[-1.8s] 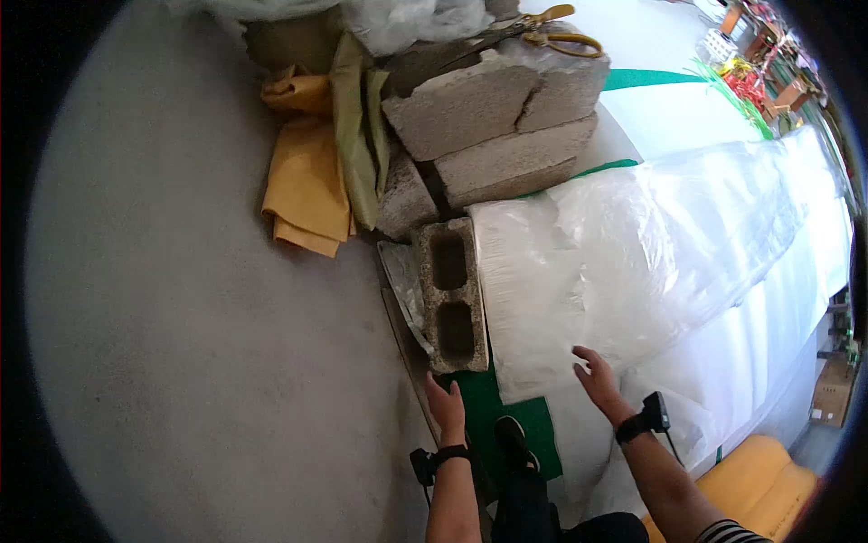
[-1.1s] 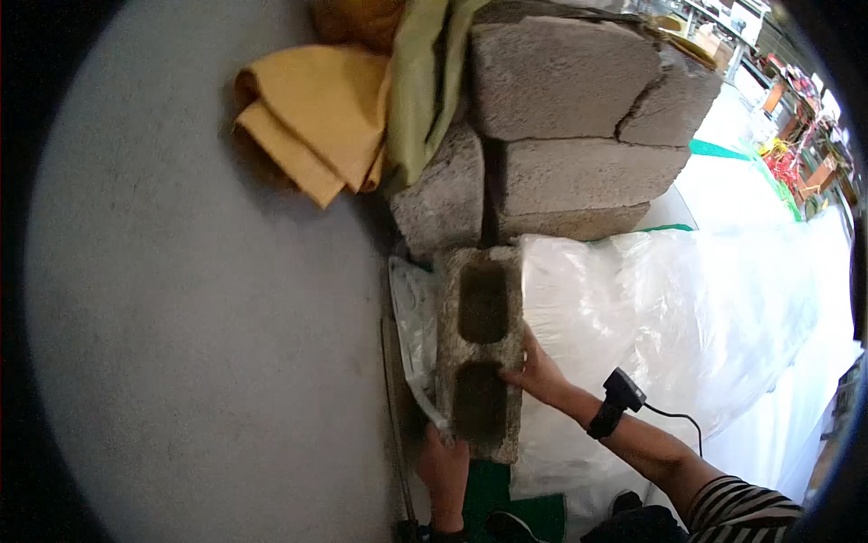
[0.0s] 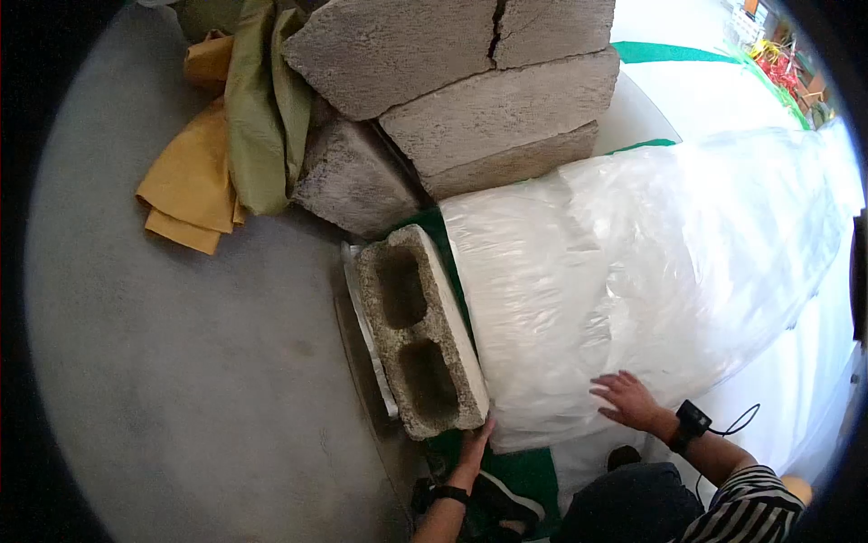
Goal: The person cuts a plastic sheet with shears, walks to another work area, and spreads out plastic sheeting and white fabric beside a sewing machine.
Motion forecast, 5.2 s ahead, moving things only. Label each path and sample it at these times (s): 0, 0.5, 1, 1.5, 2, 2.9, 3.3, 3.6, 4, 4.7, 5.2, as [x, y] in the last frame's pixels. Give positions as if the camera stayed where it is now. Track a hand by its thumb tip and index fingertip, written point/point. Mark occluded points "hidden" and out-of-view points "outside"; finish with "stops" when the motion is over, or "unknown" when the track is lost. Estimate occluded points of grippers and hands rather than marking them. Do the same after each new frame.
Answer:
large translucent plastic sheet: [648, 271] [684, 277] [659, 276] [672, 261] [655, 269] [655, 269] [655, 269] [655, 269] [604, 327] [594, 341] [597, 347]
gold-handled shears: outside outside outside outside outside [555, 452] [496, 465] [552, 442] [546, 481] [554, 525] [541, 501]
left hand: [496, 419]/[478, 413] [503, 406]/[500, 404] [521, 436]/[509, 433] [508, 422]/[496, 414] [491, 458]/[484, 450] [472, 501]/[473, 470] [493, 479]/[505, 461] [499, 453]/[500, 436] [516, 450]/[515, 440] [514, 459]/[513, 453] [514, 460]/[514, 458]
right hand: [608, 403]/[598, 384] [714, 370]/[716, 375] [722, 365]/[719, 371] [715, 22]/[707, 7] outside [608, 476]/[616, 474] [528, 510]/[519, 472] [540, 493]/[527, 458] [535, 517]/[536, 491] outside/[557, 526] [538, 531]/[548, 507]

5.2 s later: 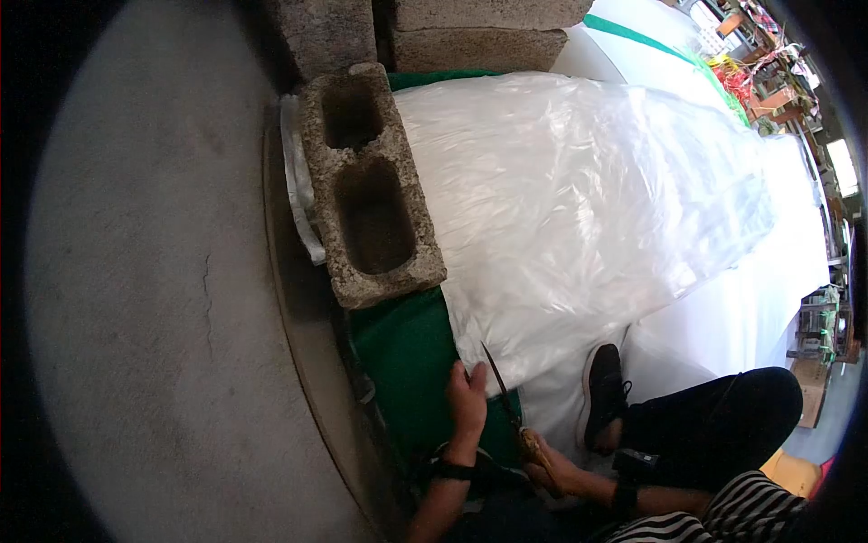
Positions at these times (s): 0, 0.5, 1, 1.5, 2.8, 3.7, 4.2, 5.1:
gold-handled shears: [517, 425] [521, 428] [519, 419] [520, 422] [512, 397] [509, 384] [513, 384] [545, 395]
left hand: [481, 361]/[477, 362] [481, 361]/[476, 361] [488, 360]/[482, 355] [485, 359]/[481, 354] [484, 349]/[478, 347] [465, 311]/[465, 316] [468, 295]/[464, 294] [516, 325]/[493, 306]
right hand: [525, 464]/[527, 431] [524, 466]/[526, 435] [523, 458]/[524, 430] [523, 458]/[524, 430] [516, 436]/[514, 410] [508, 415]/[510, 391] [520, 416]/[518, 389] [550, 427]/[539, 413]

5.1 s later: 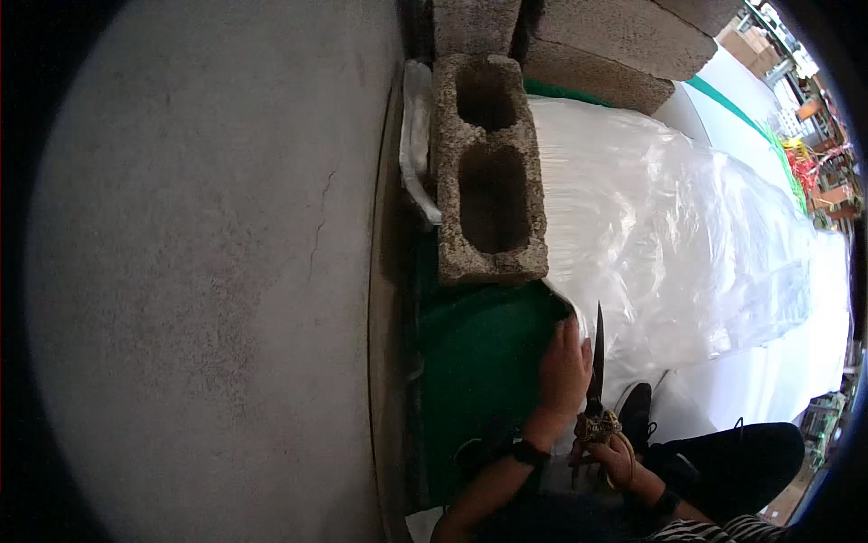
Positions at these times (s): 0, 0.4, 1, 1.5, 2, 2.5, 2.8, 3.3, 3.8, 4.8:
large translucent plastic sheet: [671, 242] [669, 238] [671, 242] [667, 243] [666, 248] [669, 251] [670, 249] [677, 249] [687, 247] [694, 244]
gold-handled shears: [594, 410] [586, 421] [572, 439] [573, 446] [561, 399] [559, 380] [560, 381] [564, 355] [569, 328] [571, 285]
left hand: [590, 337]/[574, 314] [526, 297]/[542, 298] [549, 323]/[542, 316] [542, 322]/[536, 318] [543, 325]/[535, 319] [549, 325]/[540, 322] [550, 327]/[543, 325] [553, 331]/[547, 324] [563, 333]/[557, 329] [564, 339]/[557, 336]
right hand: [588, 442]/[579, 428] [585, 454]/[577, 436] [573, 472]/[565, 449] [575, 477]/[570, 450] [559, 436]/[559, 412] [557, 414]/[560, 393] [558, 412]/[557, 393] [562, 387]/[559, 370] [566, 359]/[563, 353] [570, 315]/[567, 308]

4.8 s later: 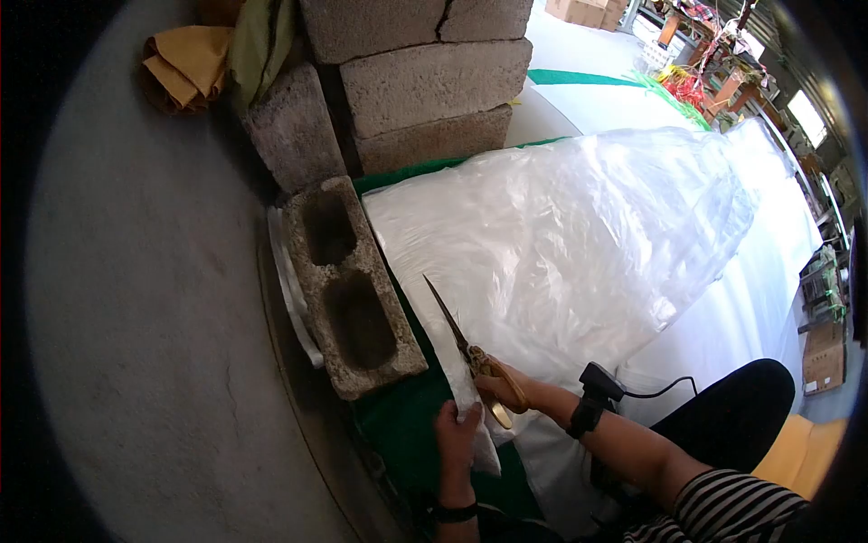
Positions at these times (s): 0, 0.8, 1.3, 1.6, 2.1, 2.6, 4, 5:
large translucent plastic sheet: [568, 259] [575, 254] [577, 250] [576, 249] [580, 243] [580, 242] [594, 213] [596, 213]
gold-handled shears: [468, 353] [461, 329] [457, 309] [451, 303] [448, 279] [445, 270] [466, 293] [453, 272]
left hand: [477, 403]/[472, 402] [484, 404]/[478, 400] [485, 405]/[477, 399] [487, 405]/[480, 400] [492, 407]/[485, 406] [496, 410]/[490, 405] [394, 177]/[386, 176] [411, 178]/[387, 179]
right hand: [476, 379]/[475, 372] [462, 351]/[463, 347] [455, 335]/[450, 335] [451, 323]/[445, 317] [447, 302]/[440, 298] [441, 283]/[441, 290] [473, 311]/[466, 308] [461, 294]/[455, 277]

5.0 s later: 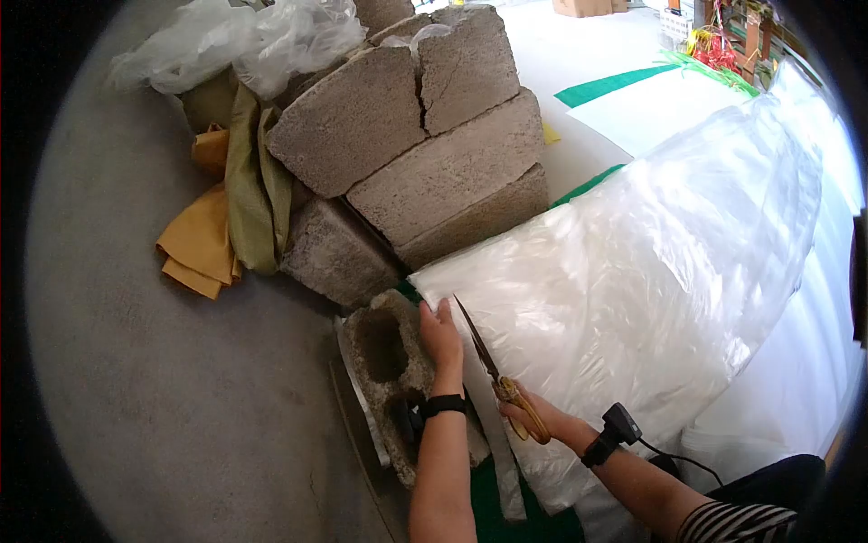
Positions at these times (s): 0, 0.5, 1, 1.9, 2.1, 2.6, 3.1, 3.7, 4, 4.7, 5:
gold-handled shears: [498, 380] [494, 370] [497, 376] [495, 369] [493, 359] [509, 390] [510, 386] [490, 352] [486, 346] [505, 350] [505, 380]
left hand: [443, 297]/[425, 295] [444, 301]/[428, 296] [441, 302]/[431, 297] [437, 283]/[427, 283] [436, 286]/[427, 283] [431, 288]/[424, 284] [429, 286]/[420, 283] [434, 292]/[428, 286] [434, 293]/[430, 289] [424, 312]/[421, 300] [427, 311]/[423, 300]
right hand: [503, 404]/[501, 381] [498, 393]/[501, 371] [501, 397]/[499, 378] [499, 392]/[503, 369] [501, 384]/[501, 369] [515, 409]/[511, 404] [515, 404]/[511, 398] [496, 373]/[489, 353] [493, 370]/[488, 353] [508, 369]/[504, 368] [508, 393]/[506, 394]

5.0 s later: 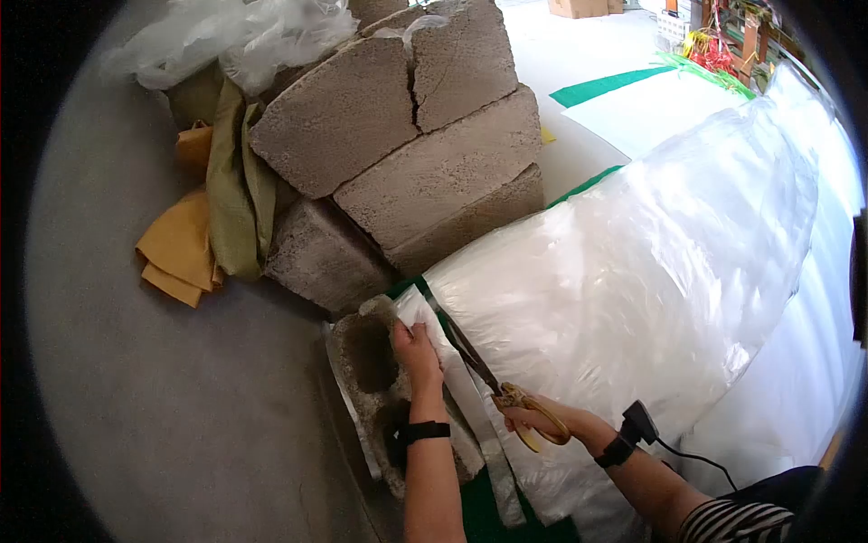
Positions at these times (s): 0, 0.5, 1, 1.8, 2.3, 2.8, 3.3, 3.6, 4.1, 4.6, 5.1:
gold-handled shears: [499, 391] [490, 358] [474, 401] [480, 415] [477, 413] [469, 426] [533, 447] [583, 416] [609, 374] [611, 448] [616, 493]
white plastic strip: [468, 394] [464, 416] [479, 522] [479, 522] [479, 522] [479, 522] [487, 498] [384, 515] [350, 297] stops
narrow crumpled plastic strip: [347, 400] [347, 400] [347, 400] [344, 405] [436, 483] [428, 464] [433, 470] outside [344, 377] stops
left hand: [418, 318]/[413, 307] [419, 360]/[412, 342] [362, 477]/[365, 465] [358, 441]/[365, 427] outside [521, 513]/[485, 504] [481, 530]/[472, 518] [375, 537]/[362, 522] [394, 414]/[380, 401] [552, 495]/[551, 489] [563, 485]/[550, 479]
right hand: [503, 406]/[500, 406] [492, 377]/[491, 381] [478, 421]/[476, 423] [483, 437]/[479, 425] [482, 436]/[477, 431] [476, 446]/[467, 436] [553, 476]/[550, 456] [598, 452]/[592, 431] [620, 405]/[616, 387] [626, 461]/[626, 453] [628, 516]/[636, 524]

